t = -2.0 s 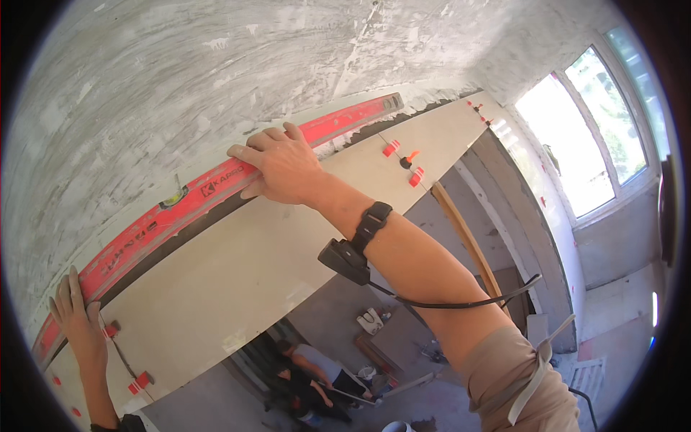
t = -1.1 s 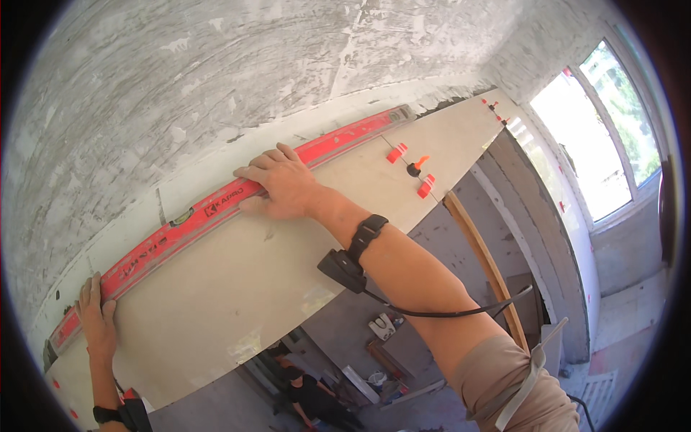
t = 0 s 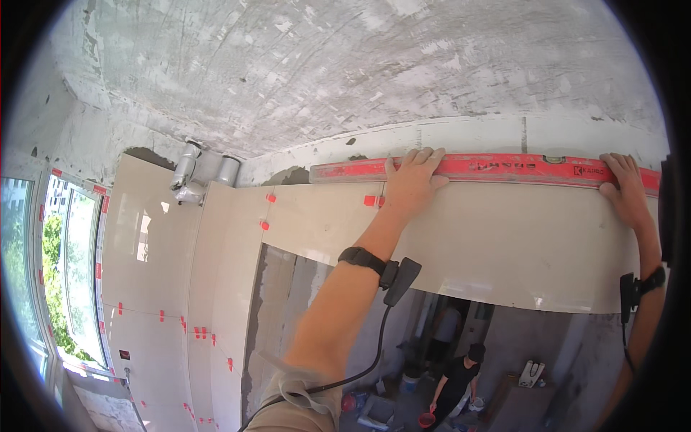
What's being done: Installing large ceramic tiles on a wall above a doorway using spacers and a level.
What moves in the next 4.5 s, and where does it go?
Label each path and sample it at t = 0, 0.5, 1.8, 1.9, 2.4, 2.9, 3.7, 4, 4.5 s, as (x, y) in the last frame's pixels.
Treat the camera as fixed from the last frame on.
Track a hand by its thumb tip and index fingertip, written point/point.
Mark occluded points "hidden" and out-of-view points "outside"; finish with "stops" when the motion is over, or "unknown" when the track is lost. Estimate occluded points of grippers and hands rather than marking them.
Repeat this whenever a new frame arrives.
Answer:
red spirit level: (543, 171) (546, 172) (557, 172) (560, 173) (547, 170) (548, 169) (540, 170) (550, 171) (530, 166)
left hand: (444, 178)/(439, 147) (451, 179)/(443, 148) (393, 172)/(394, 156) (396, 173)/(395, 157) (399, 175)/(395, 154) (399, 175)/(394, 154) (389, 176)/(386, 155) (393, 175)/(389, 154) (382, 174)/(379, 153)
right hand: (609, 185)/(608, 153) (611, 189)/(607, 157) (609, 188)/(608, 157) (609, 187)/(610, 154) (443, 273)/(448, 248) (417, 279)/(417, 260) (407, 263)/(412, 248) (402, 259)/(411, 248) (390, 258)/(402, 244)

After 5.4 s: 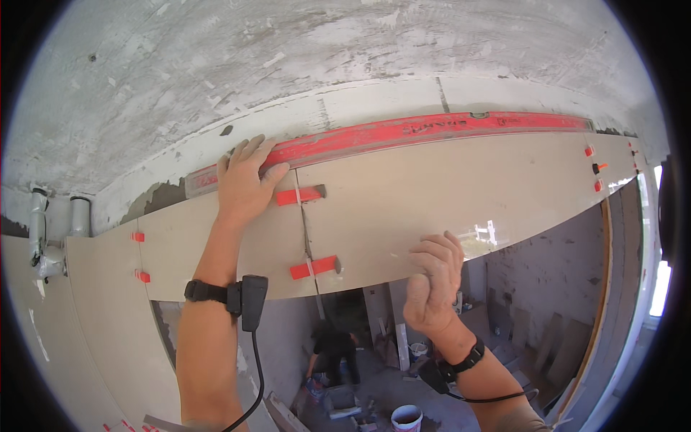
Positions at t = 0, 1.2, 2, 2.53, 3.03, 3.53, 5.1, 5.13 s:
left hand: (282, 164)/(268, 138) (270, 225)/(289, 208) (281, 260)/(291, 235) (284, 250)/(276, 228) (278, 228)/(267, 208) (339, 221)/(326, 187) outside outside
right hand: (410, 271)/(412, 254) (509, 367)/(507, 367) (465, 397)/(463, 397) (471, 400)/(471, 401) (476, 407)/(473, 409) (479, 414)/(477, 416) unknown

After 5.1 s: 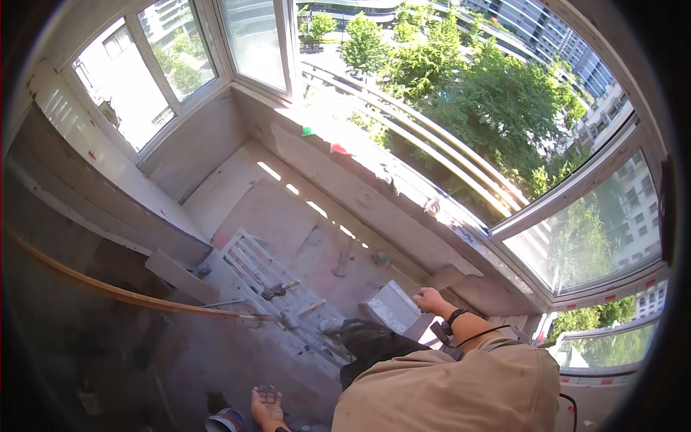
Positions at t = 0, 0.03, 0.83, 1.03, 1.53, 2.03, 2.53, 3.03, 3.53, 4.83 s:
black and red screw tile leveler: hidden hidden hidden hidden hidden (458, 233) (460, 235) (460, 249) (373, 326) outside
small blue hook wrench: (463, 233) (463, 233) (463, 233) (463, 233) (463, 233) hidden hidden hidden (368, 319) outside
left hand: (257, 391)/(259, 388) (257, 389)/(259, 387) (286, 384)/(293, 383) (288, 369)/(293, 370) (339, 360)/(338, 362) (356, 382)/(351, 385) (352, 382)/(347, 387) (360, 353)/(358, 355) (365, 325)/(367, 320) outside
right hand: (414, 296)/(416, 298) (419, 296)/(421, 298) (482, 277)/(484, 277) (492, 263)/(494, 261) (470, 246)/(470, 249) (450, 232)/(460, 229) (456, 235)/(459, 230) (456, 250)/(455, 250) (372, 324)/(368, 326) outside

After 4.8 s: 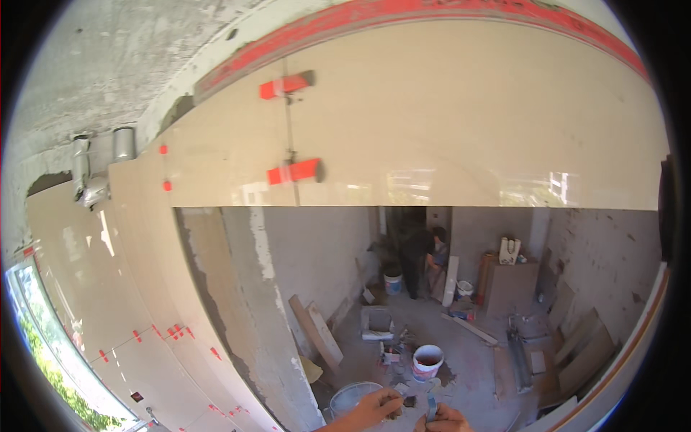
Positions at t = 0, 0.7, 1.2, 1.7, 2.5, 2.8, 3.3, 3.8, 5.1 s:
black and red screw tile leveler: (408, 402) (353, 350) (275, 120) (281, 129) (300, 120) (275, 115) (291, 112) (289, 124) (216, 181)
small blue hook wrench: (432, 406) (359, 389) (478, 311) (476, 331) (451, 323) (439, 319) (428, 325) (454, 347) (434, 354)
left hand: (401, 399)/(402, 398) (353, 350)/(357, 343) (258, 118)/(261, 122) (271, 122)/(268, 128) (298, 101)/(286, 109) (271, 99)/(263, 111) (282, 105)/(272, 111) (274, 113)/(268, 119) (200, 171)/(207, 181)
right hand: (424, 428)/(420, 420) (362, 357)/(356, 339) (447, 301)/(414, 287) (458, 321)/(449, 303) unknown

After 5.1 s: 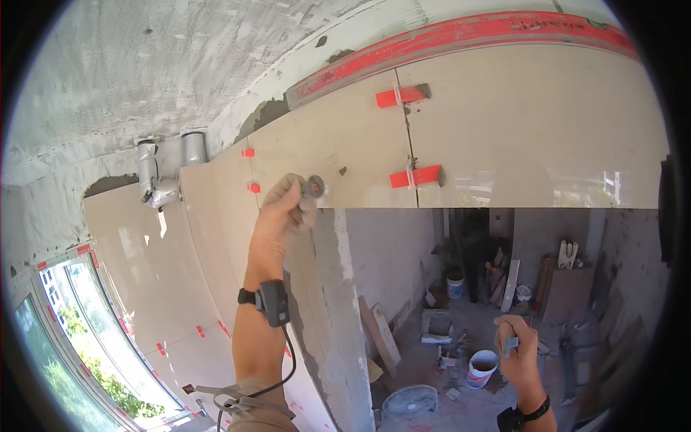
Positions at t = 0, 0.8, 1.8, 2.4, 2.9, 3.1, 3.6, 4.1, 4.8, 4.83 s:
black and red screw tile leveler: (313, 187) (409, 269) (396, 143) (401, 137) (402, 136) (415, 130) hidden hidden (409, 127) (403, 128)
small blue hook wrench: (510, 345) (446, 249) (512, 320) (419, 185) (401, 161) (414, 153) (380, 159) (364, 163) (410, 163) (405, 159)
left hand: (297, 177)/(302, 187) (400, 266)/(396, 263) (389, 137)/(382, 148) (392, 135)/(387, 133) (391, 134)/(387, 139) (399, 127)/(396, 126) (383, 129)/(375, 127) (369, 129)/(365, 126) (394, 131)/(401, 120) (392, 131)/(399, 121)
right hand: (503, 323)/(499, 322) (418, 250)/(417, 274) (515, 283)/(522, 253) (445, 165)/(439, 146) (412, 144)/(405, 121) (430, 143)/(427, 122) (409, 143)/(406, 130) (391, 134)/(391, 112) (415, 145)/(411, 124) (413, 145)/(412, 124)

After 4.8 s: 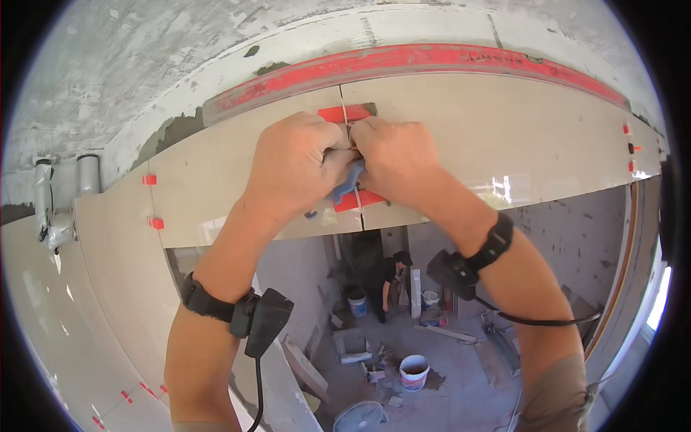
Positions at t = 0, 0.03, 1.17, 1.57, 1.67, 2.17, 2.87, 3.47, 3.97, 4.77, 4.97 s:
black and red screw tile leveler: (353, 145) (346, 145) (348, 136) (343, 134) (350, 148) (346, 150) (346, 157) (351, 156) (341, 156) (323, 156) (323, 156)
small blue hook wrench: (348, 183) (341, 179) (352, 164) (345, 157) (360, 163) (379, 128) (365, 147) (366, 152) (359, 160) (379, 142) (450, 186)
left hand: (338, 148)/(346, 137) (335, 149)/(344, 138) (337, 147)/(336, 141) (339, 143)/(328, 143) (336, 148)/(329, 145) (321, 130)/(314, 125) (340, 144)/(329, 141) (345, 140)/(326, 139) (359, 138)/(332, 138) (315, 173)/(298, 174) (243, 264)/(239, 261)
right hand: (351, 164)/(350, 143) (349, 164)/(351, 142) (356, 165)/(365, 149) (352, 158)/(361, 139) (364, 164)/(376, 142) (407, 136)/(419, 148) (383, 151)/(395, 171) (386, 166)/(378, 182) (367, 174)/(357, 188) (412, 146)/(415, 174) (456, 208)/(444, 237)

